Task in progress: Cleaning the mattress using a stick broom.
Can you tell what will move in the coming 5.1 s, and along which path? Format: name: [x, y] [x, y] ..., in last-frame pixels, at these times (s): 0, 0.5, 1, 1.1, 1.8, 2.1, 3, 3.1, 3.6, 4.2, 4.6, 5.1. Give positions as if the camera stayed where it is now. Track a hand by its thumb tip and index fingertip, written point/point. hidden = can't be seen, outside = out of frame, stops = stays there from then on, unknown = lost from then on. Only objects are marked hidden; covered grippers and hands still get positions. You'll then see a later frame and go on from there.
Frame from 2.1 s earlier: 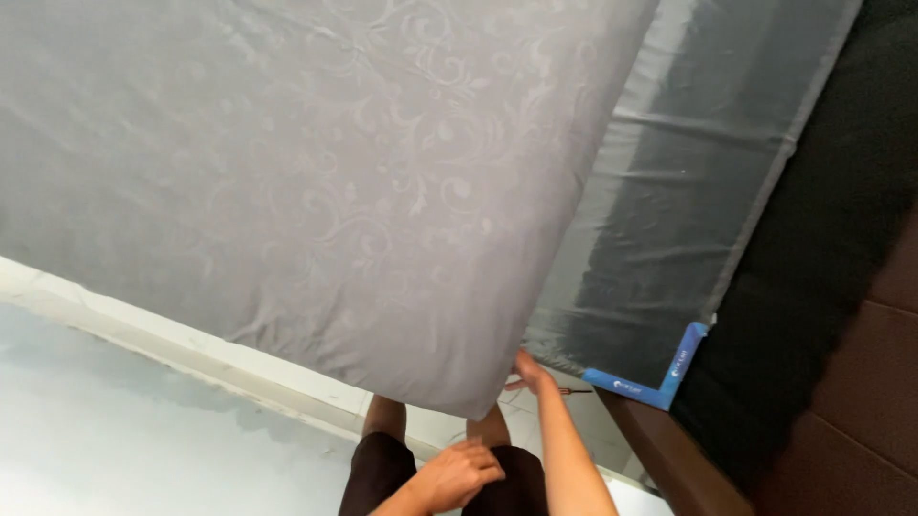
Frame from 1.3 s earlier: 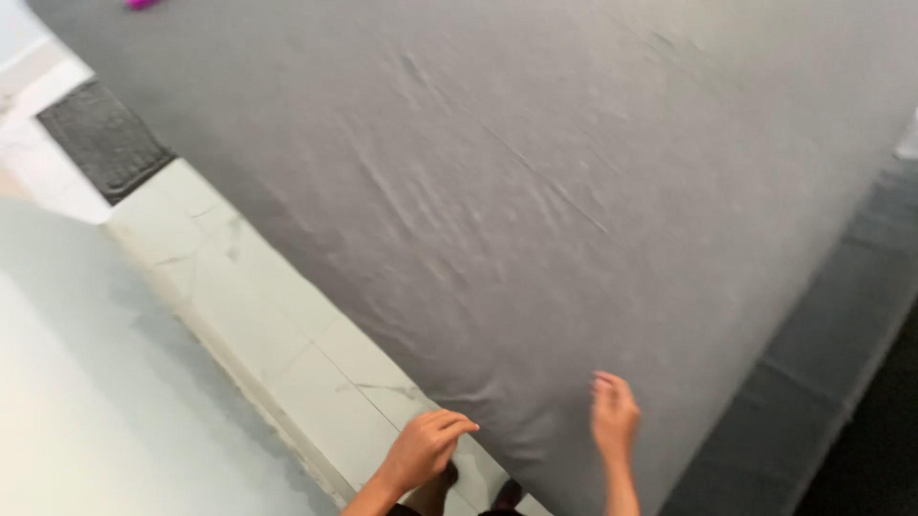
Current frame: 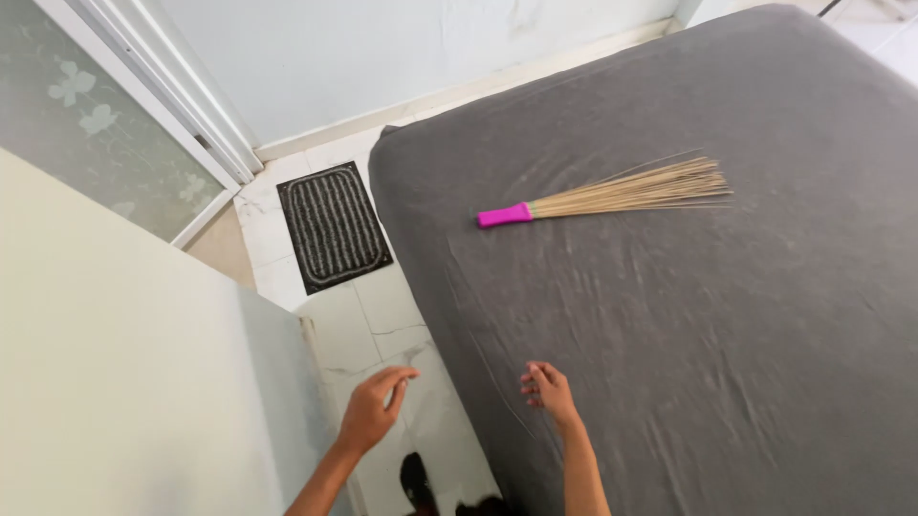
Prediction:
stick broom with pink handle: [602, 198] [476, 194] [323, 202] [298, 207] outside outside outside outside outside outside outside outside
left hand: [407, 385]/[417, 377] [337, 337]/[350, 327] [298, 280]/[308, 270] [293, 269]/[297, 252] [284, 289]/[290, 277] [263, 287]/[262, 287] [282, 274]/[301, 257] [276, 280]/[300, 252] [290, 301]/[321, 289] [416, 377]/[439, 377] [502, 436]/[528, 433] [633, 494]/[671, 488]
right hand: [533, 369]/[524, 369] [480, 303]/[490, 321] [485, 385]/[495, 400] [487, 393]/[501, 407] [304, 345]/[308, 351] [292, 343]/[294, 351] [244, 369]/[247, 379] [240, 372]/[246, 377] [276, 462]/[282, 469] outside outside outside

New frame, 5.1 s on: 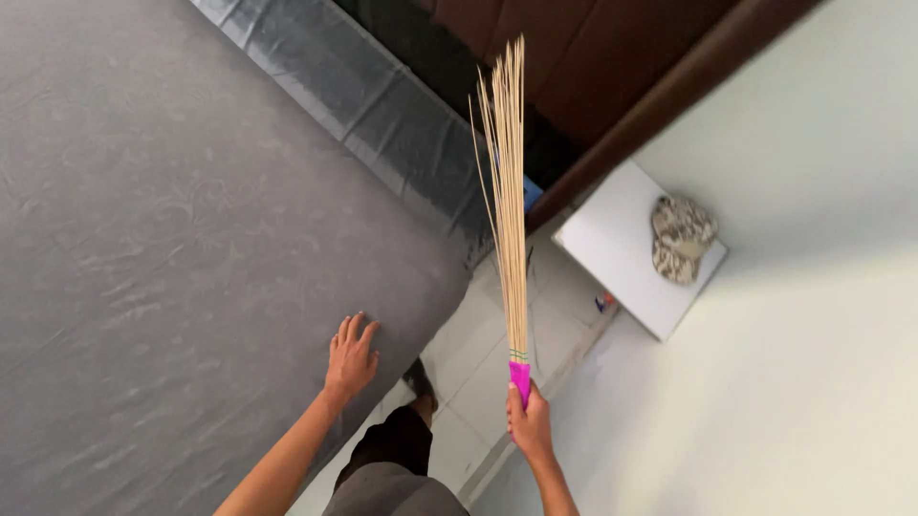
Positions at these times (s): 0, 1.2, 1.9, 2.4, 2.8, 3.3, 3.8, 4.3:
stick broom with pink handle: [511, 229] [351, 69] [295, 107] [231, 47] outside [282, 107] [316, 52] [374, 57]
left hand: [374, 354]/[376, 321] [381, 217]/[361, 201] [281, 97]/[244, 82] [280, 103]/[243, 89] [285, 113]/[249, 100] [279, 103]/[242, 89] [371, 162]/[342, 138] [475, 257]/[466, 247]
right hand: [510, 384]/[509, 395] [419, 175]/[423, 188] [334, 144]/[340, 153] [276, 93]/[284, 102] [246, 49]/[254, 60] [344, 167]/[341, 168] [387, 145]/[387, 152] [444, 160]/[446, 157]

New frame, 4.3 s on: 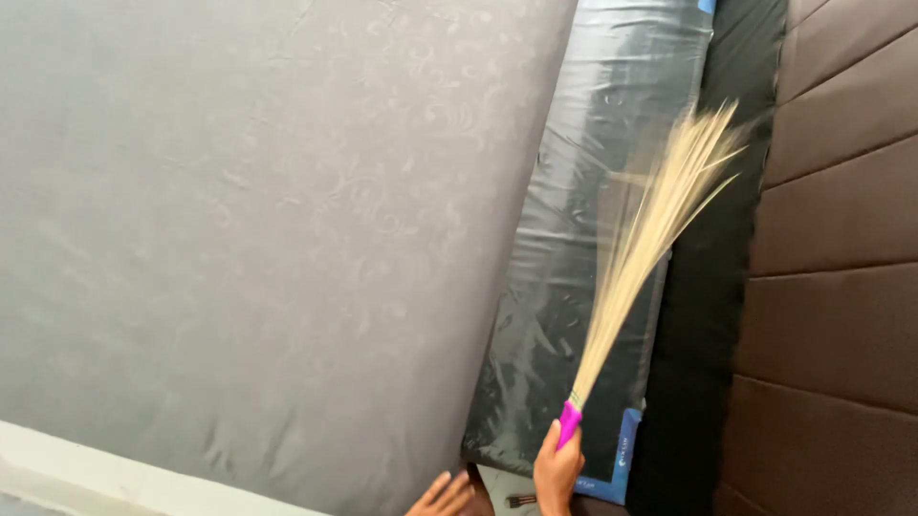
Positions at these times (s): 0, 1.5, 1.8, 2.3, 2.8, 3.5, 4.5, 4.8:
stick broom with pink handle: [628, 272] outside [596, 434] [527, 440] [101, 507] [115, 505] outside outside
left hand: [463, 513]/[469, 494] outside/[394, 515] outside outside outside outside outside outside
right hand: [552, 425]/[561, 421] outside outside outside outside outside outside [139, 487]/[156, 456]

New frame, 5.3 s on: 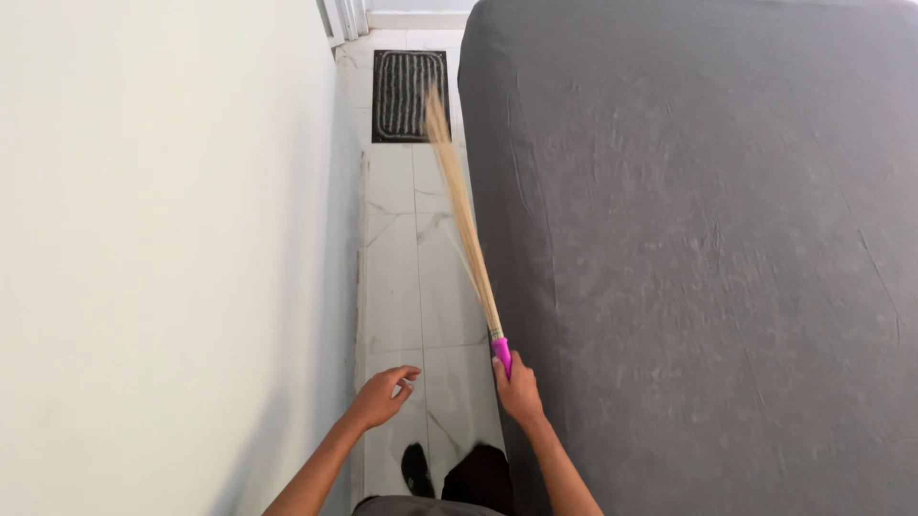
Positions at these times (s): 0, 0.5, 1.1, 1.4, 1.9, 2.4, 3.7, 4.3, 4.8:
stick broom with pink handle: [468, 236] [469, 237] [470, 151] outside outside outside [578, 20] outside outside
left hand: [410, 387]/[418, 373] [413, 247]/[418, 239] [425, 101]/[430, 99] [423, 23]/[430, 23] outside outside outside outside outside
right hand: [497, 359]/[504, 362] [487, 278]/[498, 287] [482, 175]/[495, 184] [473, 43]/[473, 54] outside outside [557, 20]/[554, 33] outside outside

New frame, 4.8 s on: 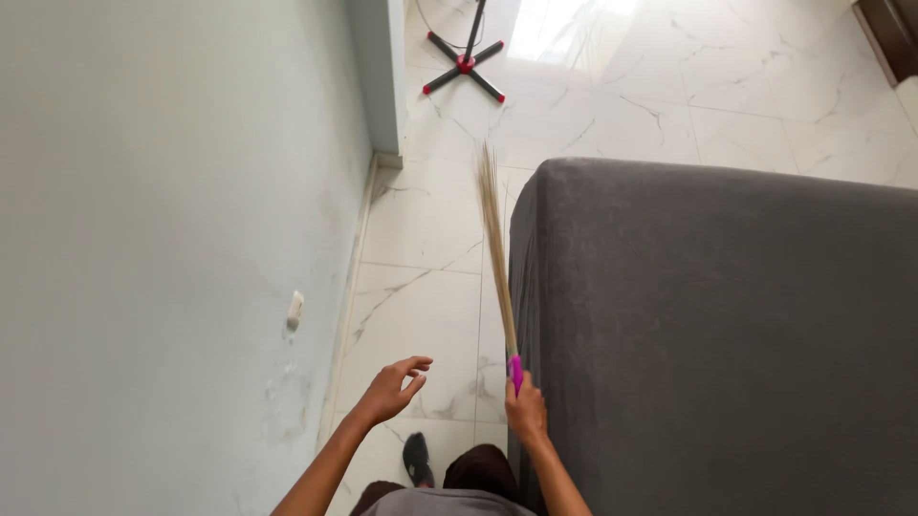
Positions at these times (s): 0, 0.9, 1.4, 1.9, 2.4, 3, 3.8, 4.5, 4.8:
stick broom with pink handle: [501, 272] [554, 88] [709, 68] [661, 129] [589, 155] [714, 76] [835, 81] [808, 165] [886, 131]
left hand: [424, 379]/[429, 363] [504, 146]/[510, 143] [556, 68]/[565, 71] [610, 88]/[620, 97] [595, 86]/[591, 94] [624, 45]/[626, 54] [714, 68]/[717, 78] [797, 62]/[799, 71] [834, 62]/[835, 71]
right hand: [509, 379]/[516, 379] [548, 174]/[550, 181] [611, 120]/[614, 129] [592, 147]/[594, 154] [530, 140]/[524, 148] [603, 86]/[606, 97] [720, 97]/[718, 106] [761, 160]/[762, 167] [811, 133]/[803, 141]

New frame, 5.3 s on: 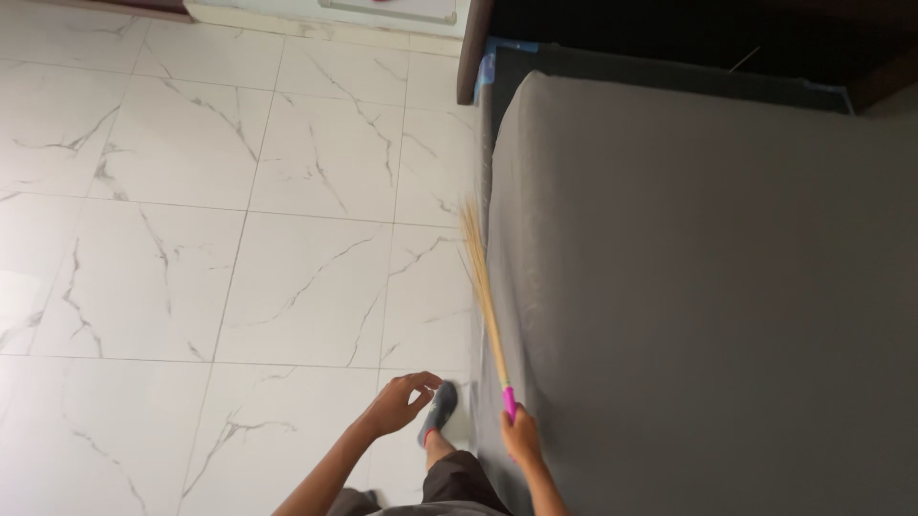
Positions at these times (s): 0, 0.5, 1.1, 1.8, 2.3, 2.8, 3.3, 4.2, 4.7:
stick broom with pink handle: [489, 315] [512, 193] [500, 168] [597, 74] outside [674, 39] [631, 96] [751, 29] [642, 79]
left hand: [428, 390]/[439, 381] [450, 292]/[459, 285] [437, 142]/[445, 142] [504, 62]/[515, 64] [512, 116]/[525, 110] [540, 59]/[544, 64] [556, 44]/[561, 52] [577, 45]/[582, 52] [599, 47]/[605, 54]
right hand: [506, 412]/[508, 415] [514, 281]/[517, 282] [491, 231]/[491, 240] [546, 117]/[542, 122] [650, 23]/[653, 28] [593, 40]/[587, 46] [584, 96]/[578, 104] [640, 47]/[638, 55] [573, 76]/[569, 78]

